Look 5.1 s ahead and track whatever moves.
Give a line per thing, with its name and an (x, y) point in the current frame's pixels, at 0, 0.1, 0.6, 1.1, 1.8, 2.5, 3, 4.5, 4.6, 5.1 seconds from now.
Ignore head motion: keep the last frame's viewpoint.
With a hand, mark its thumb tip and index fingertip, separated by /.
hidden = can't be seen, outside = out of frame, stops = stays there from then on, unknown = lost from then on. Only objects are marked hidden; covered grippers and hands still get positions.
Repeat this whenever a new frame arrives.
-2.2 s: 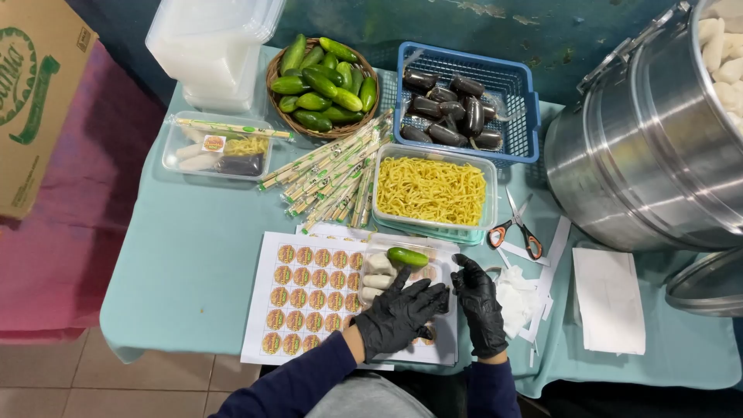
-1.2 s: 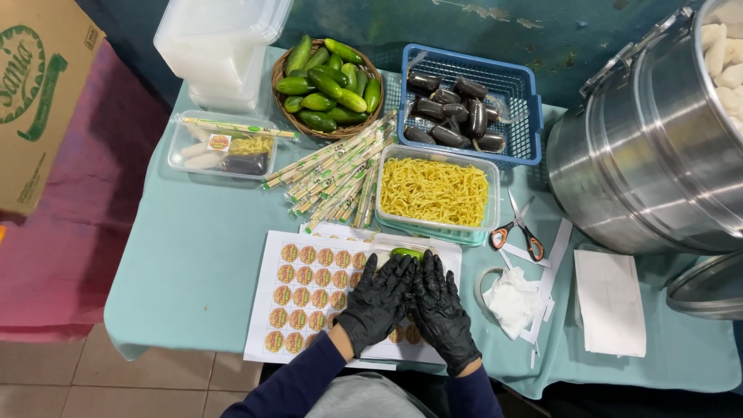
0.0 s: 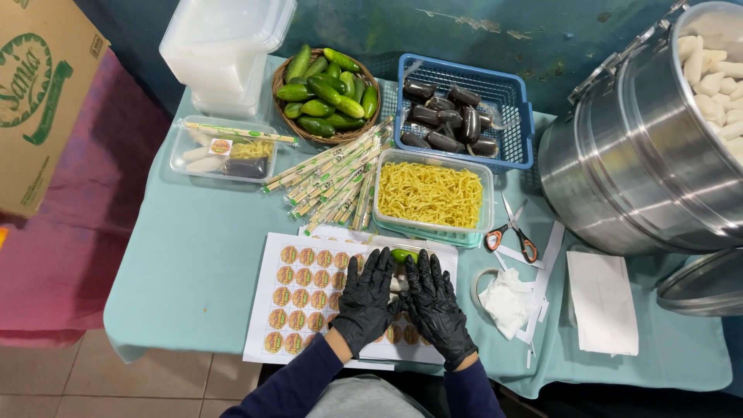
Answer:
small green cucumber: (404, 255) (404, 255) (404, 259) (399, 272) (407, 269) (410, 267) (416, 263) (415, 257) (414, 257) (409, 255)
left hand: (401, 297)/(393, 261) (397, 302)/(393, 264) (407, 291)/(390, 251) (409, 297)/(385, 252) (384, 272)/(391, 246) (390, 278)/(396, 255) (402, 280)/(417, 263) (375, 280)/(405, 253) (373, 281)/(403, 254) (396, 275)/(399, 241)
right hand: (407, 295)/(411, 264) (405, 295)/(411, 264) (409, 275)/(410, 252) (396, 279)/(393, 258) (423, 273)/(423, 258) (437, 259)/(440, 246) (421, 274)/(425, 252) (410, 270)/(413, 248) stops

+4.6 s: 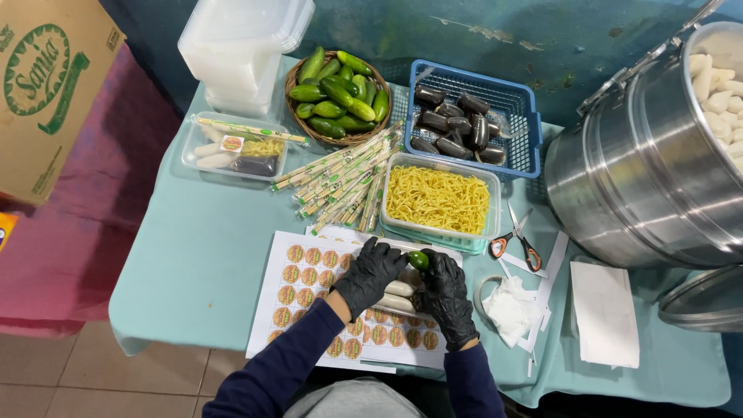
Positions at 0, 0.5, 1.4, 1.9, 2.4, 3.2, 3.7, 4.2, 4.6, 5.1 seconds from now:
small green cucumber: (419, 260) (414, 257) (413, 257) (408, 258) stops
left hand: (377, 282)/(408, 256) (400, 277)/(405, 243) (399, 286)/(394, 249) (392, 291)/(397, 258) (398, 282)/(395, 249) (403, 285)/(392, 251) (363, 270)/(387, 255) (386, 265)/(385, 268) (393, 271)/(391, 254) (396, 283)/(394, 254)
right hand: (410, 279)/(422, 252) (413, 277)/(422, 247) (418, 272)/(423, 249) (411, 276)/(417, 248) (402, 282)/(409, 252) (413, 275)/(410, 261) (445, 267)/(442, 253) (418, 280)/(413, 263) (408, 269)/(408, 245) (401, 272)/(411, 244)

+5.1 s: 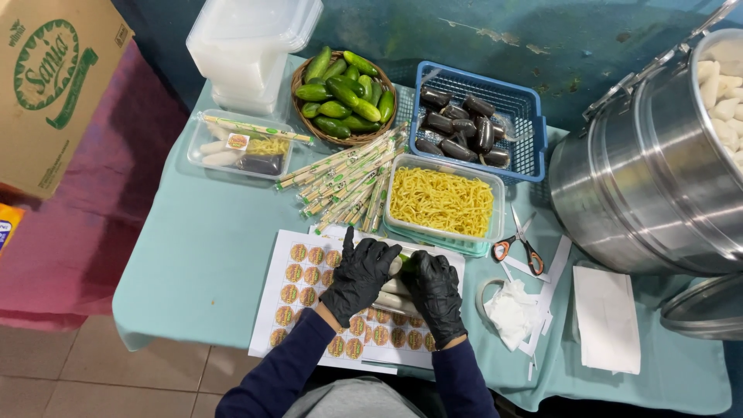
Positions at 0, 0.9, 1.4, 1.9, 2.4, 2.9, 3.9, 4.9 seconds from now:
small green cucumber: (406, 262) (405, 262) (419, 263) (424, 265) (424, 265) (424, 265) (424, 265) (424, 258)
white fish cake roll: (395, 287) (395, 286) (578, 230) hidden hidden hidden hidden hidden
white fish cake roll: hidden hidden hidden hidden hidden hidden outside (439, 268)
left hand: (400, 287)/(398, 257) (398, 275)/(394, 248) (423, 287)/(431, 247) (418, 286)/(432, 255) (418, 294)/(434, 252) (415, 294)/(434, 254) (426, 288)/(436, 256) (425, 279)/(424, 236)
right hand: (404, 275)/(415, 248) (408, 276)/(413, 250) (557, 238)/(572, 227) outside/(741, 165) (734, 143)/(734, 126) (740, 141)/(721, 111) outside (446, 280)/(443, 242)

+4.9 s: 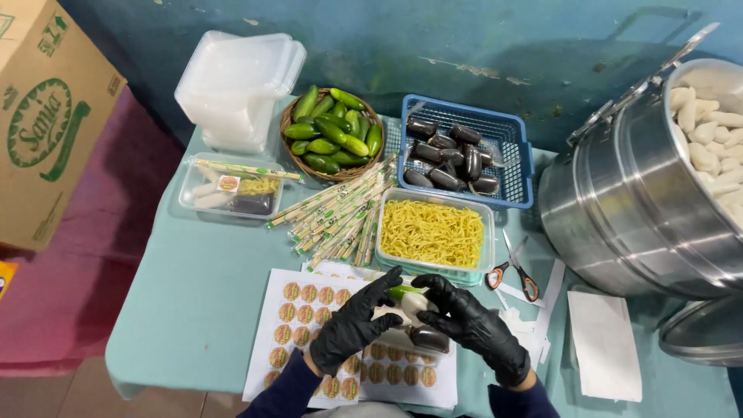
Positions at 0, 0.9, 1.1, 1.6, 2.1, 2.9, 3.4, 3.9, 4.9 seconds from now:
white fish cake roll: (414, 307) (382, 296) (385, 297) (379, 294) (377, 295) (379, 304) hidden hidden (374, 301)
left hand: (402, 319)/(399, 273) (383, 290)/(371, 279) (390, 293)/(377, 279) (376, 298)/(371, 291) (374, 304)/(373, 294) (389, 308)/(381, 280) (395, 333)/(405, 312) (403, 327)/(393, 321) (371, 314)/(365, 284)
right hand: (422, 319)/(417, 280) (398, 309)/(403, 282) (402, 314)/(409, 285) (403, 310)/(399, 286) (399, 308)/(396, 286) (438, 289)/(437, 281) (424, 280)/(415, 271) (447, 268)/(438, 259) (448, 334)/(418, 316)

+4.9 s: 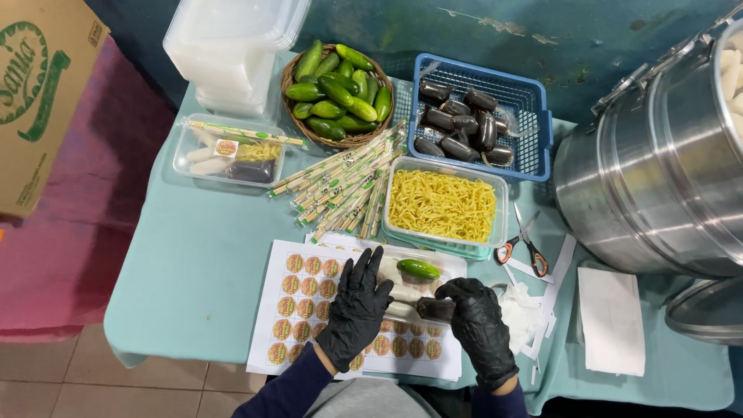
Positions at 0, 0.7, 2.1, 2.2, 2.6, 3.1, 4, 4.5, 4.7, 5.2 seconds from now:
clump of yellow noodles: hidden hidden hidden hidden hidden (452, 199) (502, 260) (436, 290) stops
left hand: (388, 288)/(383, 257) (380, 291)/(382, 282) (407, 281)/(392, 240) (405, 279)/(384, 235) (408, 288)/(412, 264) (405, 290)/(407, 266) (394, 289)/(402, 268) (406, 289)/(403, 263) stops
right hand: (468, 311)/(437, 292) (432, 319)/(414, 295) (406, 281)/(412, 258) (422, 272)/(421, 255) (435, 213)/(441, 181) (443, 200)/(442, 178) (528, 251)/(511, 229) (447, 292)/(441, 275) (448, 289)/(439, 279) (445, 235)/(442, 226)

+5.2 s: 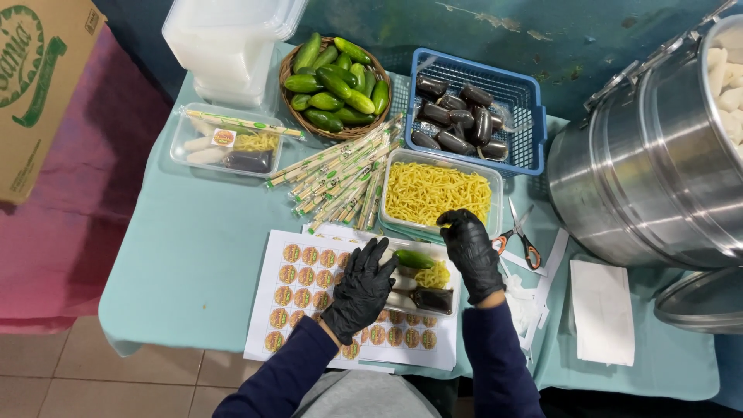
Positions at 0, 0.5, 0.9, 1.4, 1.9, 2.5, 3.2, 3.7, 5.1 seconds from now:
clump of yellow noodles: hidden (437, 199) (456, 189) (487, 169) (548, 135) (475, 251) (426, 276) (439, 276) (439, 276)
clump of yellow noodles: hidden hidden hidden hidden hidden hidden hidden (457, 218) (515, 188)
left hand: (405, 279)/(400, 253) (398, 281)/(401, 258) (399, 281)/(402, 257) (399, 279)/(401, 257) (395, 281)/(403, 258) (398, 278)/(402, 257) (400, 279)/(402, 254) (398, 281)/(403, 259) (390, 281)/(399, 260)
right hand: (442, 227)/(438, 217) (432, 200)/(430, 187) (452, 188)/(447, 171) (492, 159)/(485, 146) (557, 135)/(555, 125) (483, 245)/(477, 237) (424, 284)/(425, 266) (450, 226)/(455, 209) (542, 182)/(539, 170)

